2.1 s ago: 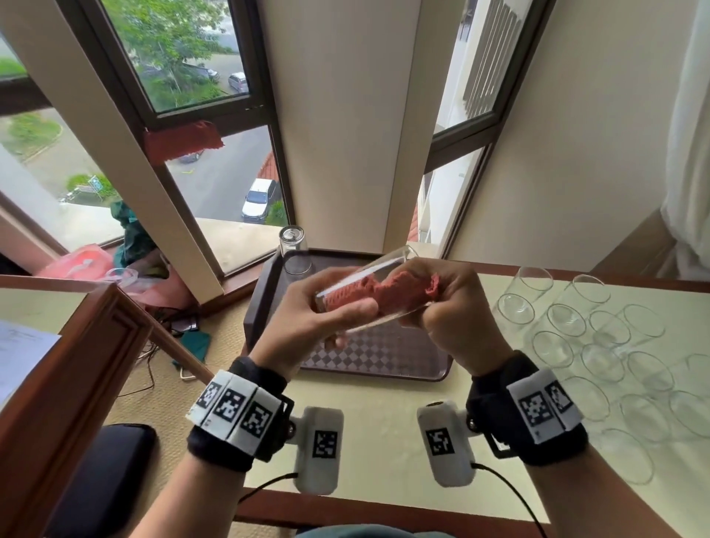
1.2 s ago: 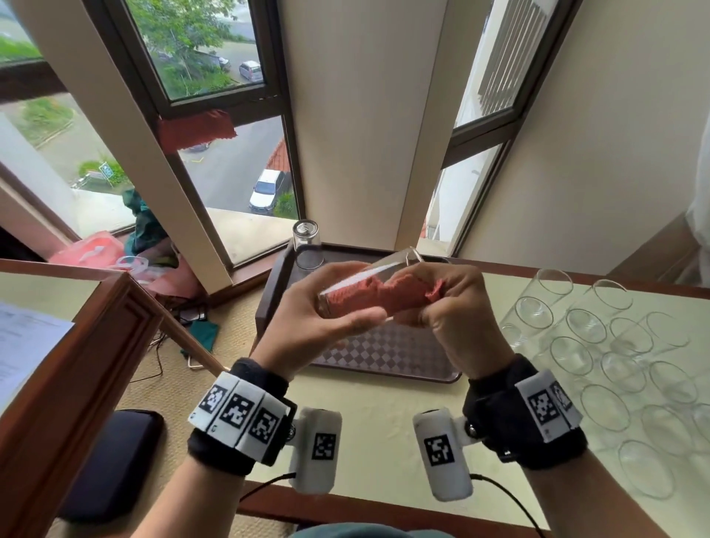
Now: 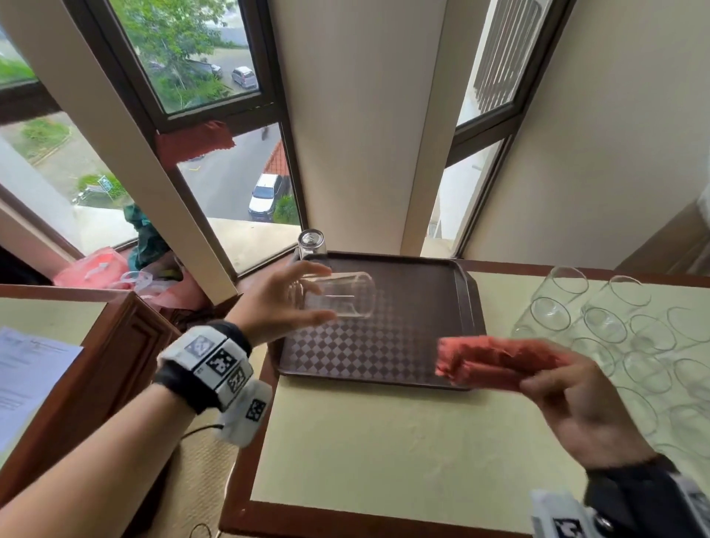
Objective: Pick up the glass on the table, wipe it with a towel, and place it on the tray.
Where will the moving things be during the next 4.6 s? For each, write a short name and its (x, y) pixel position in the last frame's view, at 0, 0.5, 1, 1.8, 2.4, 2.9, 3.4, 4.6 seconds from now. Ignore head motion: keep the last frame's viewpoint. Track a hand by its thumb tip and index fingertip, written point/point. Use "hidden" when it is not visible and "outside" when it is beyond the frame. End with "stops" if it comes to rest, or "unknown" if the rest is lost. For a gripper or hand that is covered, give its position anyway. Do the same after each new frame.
clear drinking glass: (336, 295) hidden hidden (307, 278) stops
clear drinking glass: (539, 323) (539, 323) (539, 323) (539, 323) (539, 323) hidden hidden (512, 339)
red towel: (496, 363) hidden hidden hidden hidden hidden hidden (550, 335)

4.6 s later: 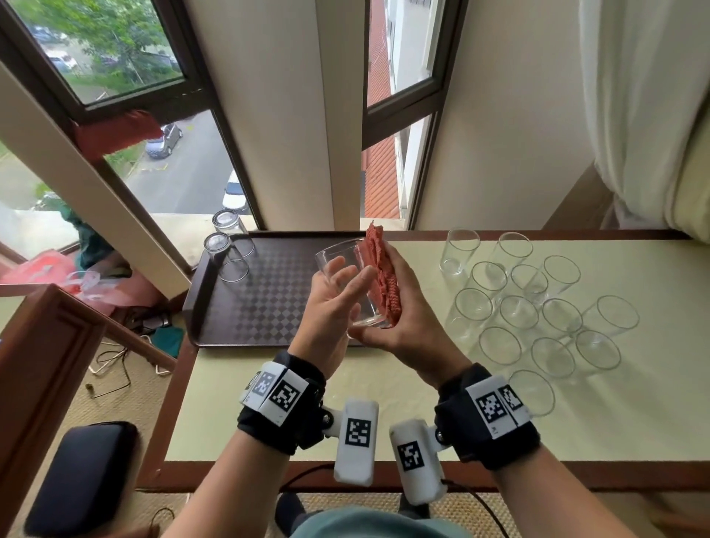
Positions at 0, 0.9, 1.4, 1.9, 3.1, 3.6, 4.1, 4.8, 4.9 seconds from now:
clear drinking glass: (352, 282) (373, 283) (386, 294) (386, 303) (386, 287) (391, 282) (399, 282) (396, 273) (391, 275)
red towel: (382, 275) (402, 277) (405, 295) (405, 298) (407, 290) (420, 281) (417, 293) (416, 284) (413, 286)
left hand: (380, 281)/(349, 259) (404, 280)/(384, 264) (395, 273)/(399, 264) (402, 281)/(395, 265) (392, 261)/(393, 250) (383, 260)/(368, 231) (401, 266)/(399, 238) (388, 261)/(365, 224) (399, 263)/(365, 224)
right hand: (346, 329)/(377, 242) (364, 319)/(399, 258) (377, 330)/(394, 272) (432, 281)/(398, 268) (420, 285)/(410, 256) (427, 277)/(430, 241) (434, 281)/(420, 252) (430, 273)/(424, 245) (425, 275)/(419, 244)

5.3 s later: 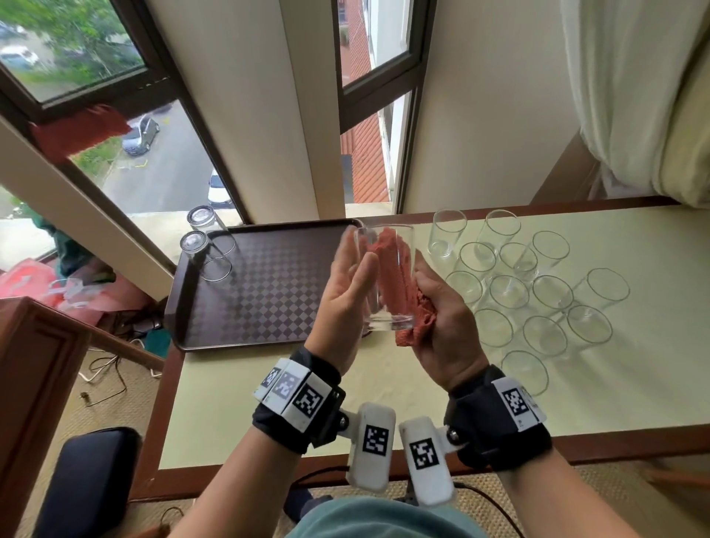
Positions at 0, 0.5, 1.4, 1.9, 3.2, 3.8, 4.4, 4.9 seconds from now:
clear drinking glass: (386, 277) (383, 282) (367, 286) (361, 281) (372, 280) (375, 281) (370, 285) (371, 285)
left hand: (381, 253)/(373, 227) (390, 266)/(371, 231) (363, 274)/(329, 230) (366, 268)/(332, 222) (386, 265)/(350, 218) (400, 265)/(346, 211) (397, 266)/(342, 226) (384, 275)/(343, 224)
right hand: (417, 271)/(396, 247) (415, 273)/(392, 253) (404, 278)/(398, 241) (401, 273)/(393, 245) (404, 270)/(395, 241) (412, 267)/(401, 238) (408, 275)/(395, 241) (411, 274)/(395, 239)

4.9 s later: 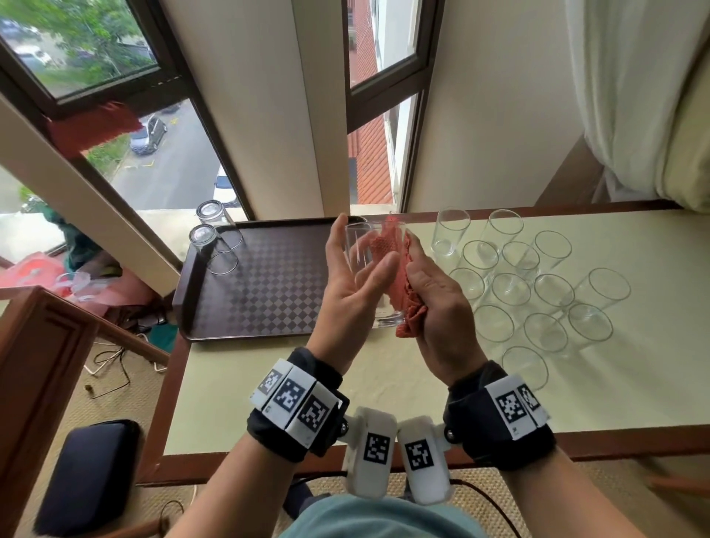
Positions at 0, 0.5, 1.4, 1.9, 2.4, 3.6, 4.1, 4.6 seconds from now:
clear drinking glass: (376, 274) (372, 270) (375, 262) (370, 271) (364, 275) (388, 286) (386, 304) (384, 285)
red towel: (402, 277) (398, 273) (393, 269) (394, 272) (389, 273) (410, 297) (420, 297) (418, 263)
left hand: (389, 263)/(350, 215) (393, 258)/(353, 209) (373, 239)/(349, 207) (377, 240)/(366, 217) (373, 254)/(369, 231) (388, 278)/(380, 258) (385, 333)/(385, 281) (392, 309)/(371, 259)
right hand: (415, 263)/(399, 231) (409, 255)/(402, 224) (412, 248)/(386, 225) (410, 253)/(390, 227) (407, 251)/(386, 227) (405, 317)/(398, 273) (406, 319)/(392, 281) (435, 261)/(420, 237)

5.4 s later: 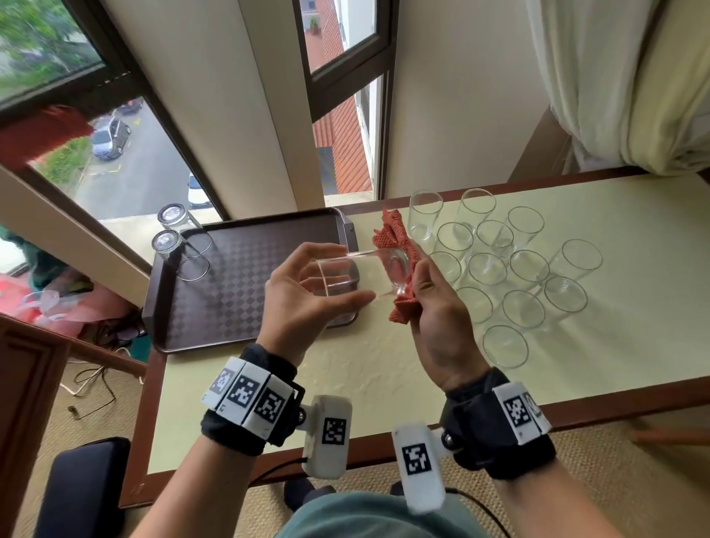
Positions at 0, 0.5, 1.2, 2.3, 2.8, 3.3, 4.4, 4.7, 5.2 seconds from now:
clear drinking glass: (364, 276) (366, 282) (378, 295) (360, 322) (357, 318) (326, 287) (328, 306) (327, 298) (343, 284)
red towel: (398, 264) (394, 271) (398, 269) (385, 322) (395, 326) (375, 281) (356, 306) (354, 297) (364, 284)
left hand: (371, 303)/(349, 256) (379, 306)/(354, 262) (399, 332)/(367, 275) (367, 338)/(354, 272) (363, 332)/(345, 289) (342, 292)/(314, 267) (332, 285)/(331, 285) (334, 276)/(334, 275) (334, 285)/(339, 273)
right hand: (423, 262)/(404, 240) (432, 261)/(403, 253) (376, 297)/(389, 258) (378, 350)/(364, 331) (391, 295)/(375, 317) (387, 285)/(367, 268) (350, 330)/(359, 293) (349, 315)/(354, 286) (363, 314)/(366, 277)

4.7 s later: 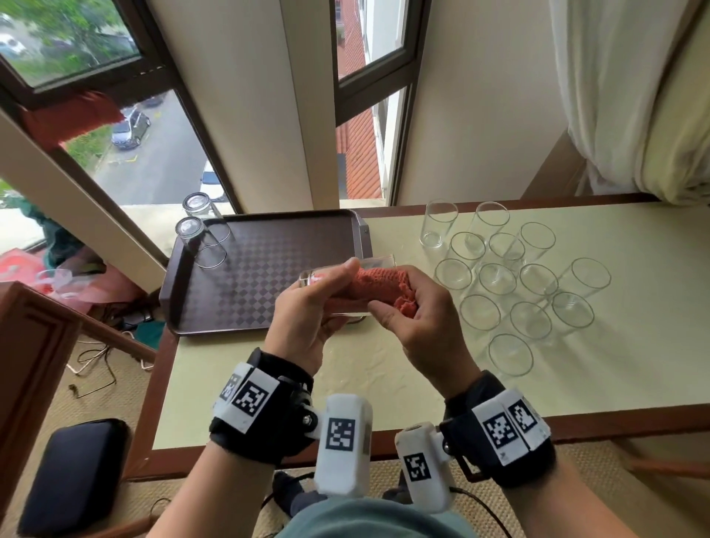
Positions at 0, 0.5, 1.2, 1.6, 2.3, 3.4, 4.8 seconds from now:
clear drinking glass: (347, 288) (364, 277) (349, 286) (349, 283) (337, 286) (325, 278) (322, 273)
red towel: (374, 289) (384, 277) (365, 284) (366, 283) (354, 285) (344, 277) (342, 272)
left hand: (357, 268)/(354, 269) (358, 275)/(359, 267) (352, 304)/(349, 276) (353, 297)/(350, 265) (338, 298)/(335, 270) (339, 305)/(322, 253) (326, 283)/(322, 262)
right hand: (368, 306)/(374, 279) (379, 307)/(388, 271) (376, 319)/(363, 279) (381, 310)/(368, 273) (359, 314)/(357, 270) (348, 303)/(347, 267) (363, 292)/(345, 266)

